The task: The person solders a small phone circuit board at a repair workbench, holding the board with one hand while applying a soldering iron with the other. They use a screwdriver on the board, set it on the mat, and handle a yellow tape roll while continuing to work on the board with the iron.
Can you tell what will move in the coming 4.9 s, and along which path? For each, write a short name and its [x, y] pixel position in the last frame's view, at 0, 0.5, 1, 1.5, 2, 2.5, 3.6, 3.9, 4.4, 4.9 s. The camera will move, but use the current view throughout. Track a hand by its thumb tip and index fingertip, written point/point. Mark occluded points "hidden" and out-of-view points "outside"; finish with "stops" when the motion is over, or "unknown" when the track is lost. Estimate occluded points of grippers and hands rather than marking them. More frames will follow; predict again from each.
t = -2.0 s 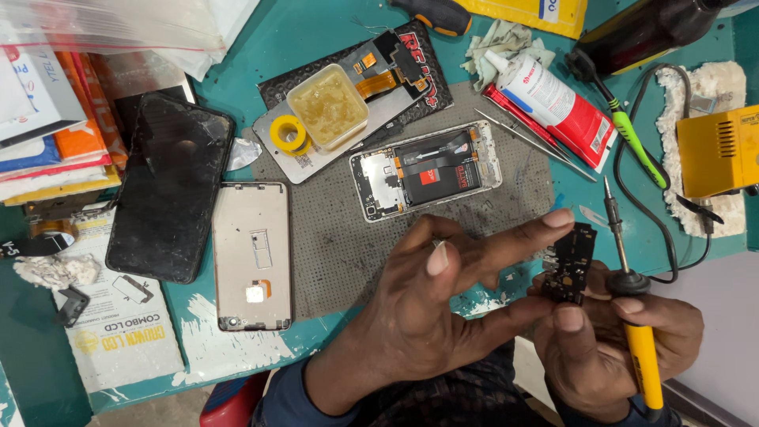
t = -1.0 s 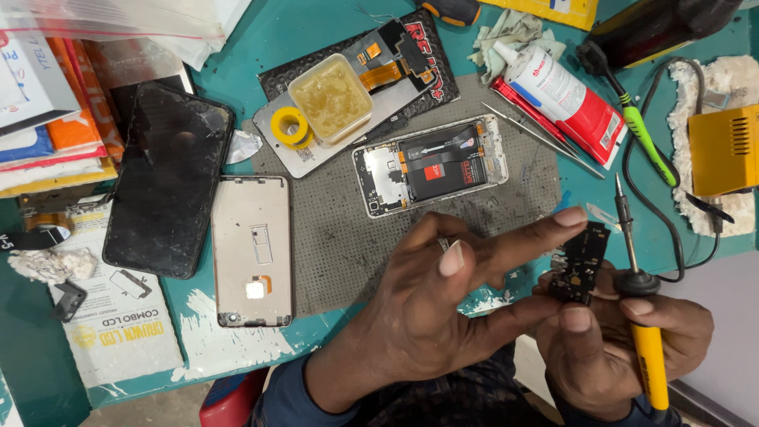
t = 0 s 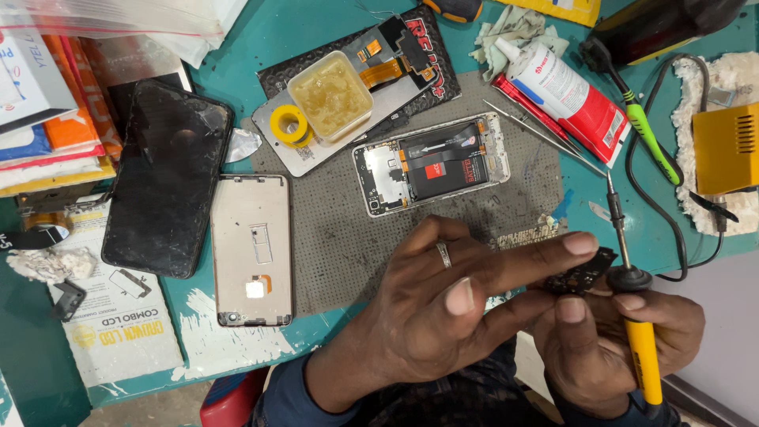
small black circuit board: [579, 274] [576, 264] [574, 260] [576, 261] [575, 263] [577, 264] [577, 269] [577, 270] [569, 258] [563, 258]
yellow-handled soldering iron: [629, 279] [628, 282] [628, 281] [632, 281] [638, 287] [643, 295] [646, 307] [644, 307] [622, 275] [614, 271]
left hand: [536, 313]/[466, 285] [534, 318]/[455, 260] [538, 322]/[450, 255] [541, 329]/[449, 248] [540, 330]/[448, 254] [545, 337]/[443, 252] [544, 344]/[443, 255] [541, 345]/[446, 259] [544, 333]/[429, 258] [546, 325]/[428, 261]
right hand: [580, 302]/[630, 303] [579, 307]/[628, 302] [577, 308]/[629, 304] [578, 309]/[634, 306] [578, 311]/[638, 310] [573, 318]/[636, 316] [591, 320]/[635, 318] [587, 319]/[617, 315] [587, 310]/[626, 305] [578, 300]/[617, 298]

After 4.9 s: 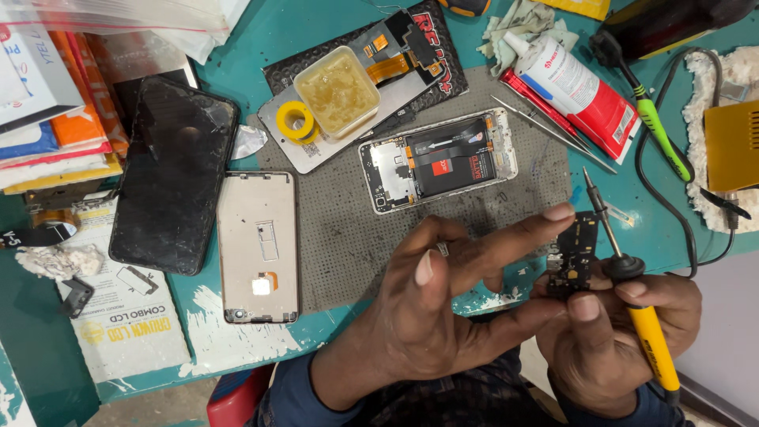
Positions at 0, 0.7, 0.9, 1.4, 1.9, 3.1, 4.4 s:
small black circuit board: [573, 255] [573, 255] [571, 256] [555, 259] [548, 259] [532, 253] [461, 215]
yellow-handled soldering iron: [623, 268] [624, 268] [623, 267] [628, 273] [622, 275] [647, 288] [618, 331]
left hand: [555, 322]/[439, 258] [552, 323]/[438, 256] [555, 318]/[458, 244] [516, 276]/[512, 261] [518, 277]/[508, 270] [507, 276]/[500, 265] [451, 236]/[437, 230]
right hand: [586, 297]/[626, 296] [585, 296]/[628, 296] [582, 294]/[628, 294] [576, 289]/[638, 291] [566, 295]/[626, 296] [661, 347]/[659, 286] [626, 330]/[621, 318]

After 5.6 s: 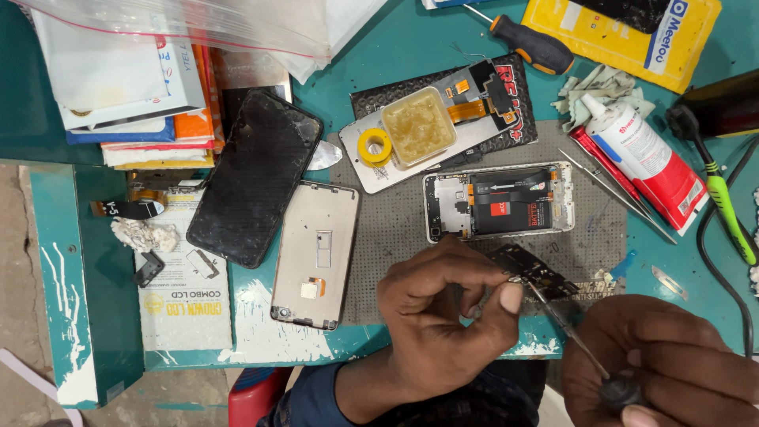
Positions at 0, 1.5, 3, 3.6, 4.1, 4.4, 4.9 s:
right hand: [629, 402]/[640, 402] [634, 415]/[649, 413] [646, 412]/[651, 406] [631, 373]/[647, 387] [648, 412]/[643, 402] [651, 408]/[652, 407] [658, 415]/[658, 411]

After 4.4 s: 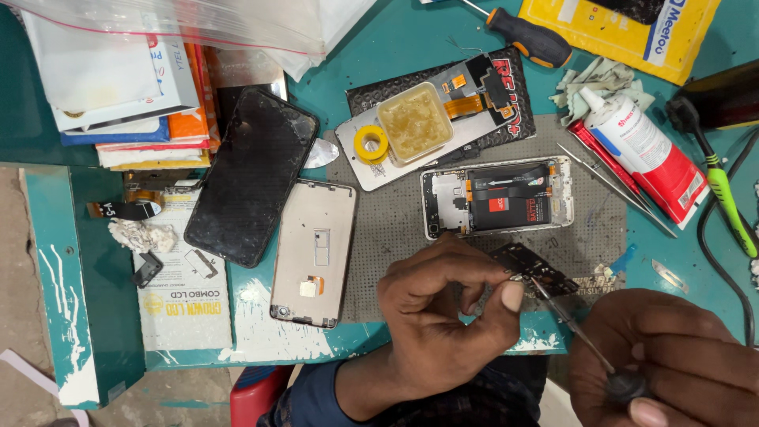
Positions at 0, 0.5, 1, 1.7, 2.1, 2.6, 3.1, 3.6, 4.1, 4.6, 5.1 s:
right hand: [652, 403]/[654, 401] [659, 409]/[659, 405] [644, 411]/[645, 402] [651, 409]/[655, 407] [637, 401]/[642, 397] [651, 418]/[646, 400] [638, 412]/[645, 405] [650, 415]/[650, 405] [644, 416]/[643, 400] [650, 416]/[641, 399] [656, 426]/[652, 407]

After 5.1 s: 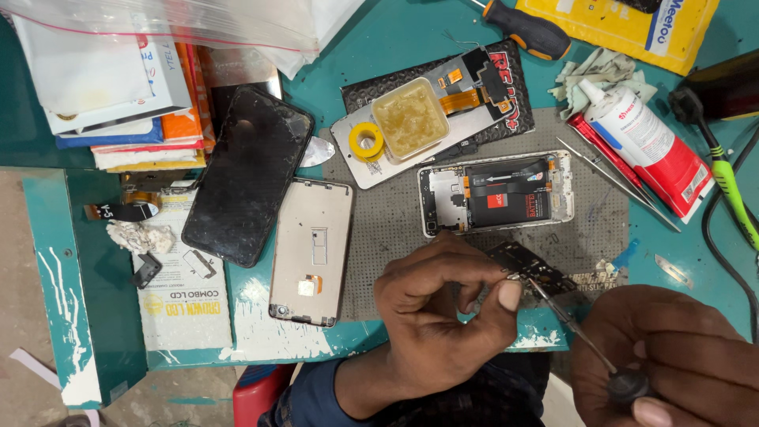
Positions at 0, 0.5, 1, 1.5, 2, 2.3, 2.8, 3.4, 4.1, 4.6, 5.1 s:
small black circuit board: [533, 268] [533, 270] [532, 271] [519, 259] [531, 265] [509, 260] stops
yellow-handled soldering iron: [629, 387] [628, 389] [639, 392] [752, 350] [722, 350] [680, 330] [686, 330] [679, 327] [666, 305] [653, 284] [652, 287]
left hand: [516, 290]/[504, 276] [516, 293]/[502, 280] [516, 293]/[502, 283] [501, 282]/[488, 271] [517, 279]/[512, 274] [488, 272]/[486, 262] [468, 277]/[460, 286] [474, 278]/[468, 280] [469, 261]/[472, 245] [478, 259]/[467, 257] [477, 263]/[490, 226]
right hand: [658, 422]/[654, 404] [656, 404]/[651, 398] [671, 410]/[661, 396] [745, 410]/[729, 346] [719, 391]/[737, 357] [686, 369]/[701, 339] [694, 369]/[701, 338] [688, 366]/[705, 337] [677, 331]/[689, 309] [662, 297]/[676, 285] [659, 329]/[655, 291]

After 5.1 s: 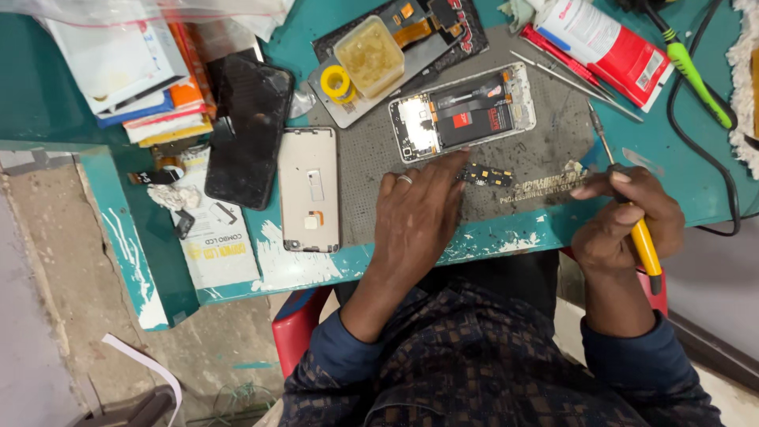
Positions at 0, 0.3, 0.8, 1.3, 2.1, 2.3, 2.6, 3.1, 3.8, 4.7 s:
yellow-handled soldering iron: [619, 178] [561, 160] [555, 170] [564, 183] [572, 164] [595, 181] [497, 222] [374, 194] [393, 233] [391, 217]
small silver scalpel blade: [642, 161] [642, 161] [642, 161] [642, 161] [642, 161] [642, 161] [642, 161] [642, 161] [637, 165] [499, 149]
left hand: [460, 185]/[464, 147] [459, 187]/[462, 150] [458, 194]/[443, 169] [462, 205]/[447, 180] [461, 205]/[463, 193] [465, 213]/[462, 195] [509, 279]/[492, 257] [396, 230]/[408, 227] [413, 258]/[418, 246] [416, 243]/[412, 238]
right hand: [625, 213]/[625, 183] [528, 183]/[544, 162] [507, 190]/[540, 172] [514, 200]/[549, 187] [546, 202]/[562, 174] [604, 215]/[595, 177] [488, 259]/[507, 214] [514, 329]/[513, 311] [648, 183]/[662, 172] [534, 175]/[506, 144]

